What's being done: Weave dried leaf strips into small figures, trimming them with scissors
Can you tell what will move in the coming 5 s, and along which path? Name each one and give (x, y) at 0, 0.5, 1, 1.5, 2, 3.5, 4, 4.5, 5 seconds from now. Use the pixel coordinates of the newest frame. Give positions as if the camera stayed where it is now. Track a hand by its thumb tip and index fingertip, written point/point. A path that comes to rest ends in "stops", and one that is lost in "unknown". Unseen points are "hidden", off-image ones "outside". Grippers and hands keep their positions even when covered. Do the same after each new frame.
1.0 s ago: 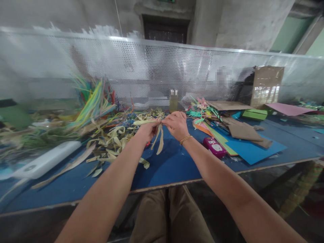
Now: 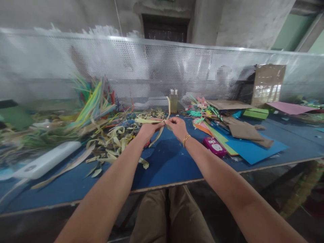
right hand: (166, 121)/(167, 125) (167, 120)/(168, 121) (173, 111)/(172, 113) (174, 110)/(171, 109) (173, 112)/(173, 114) (163, 123)/(164, 126) (165, 126)/(166, 127) (166, 121)/(168, 124) (166, 124)/(168, 127)

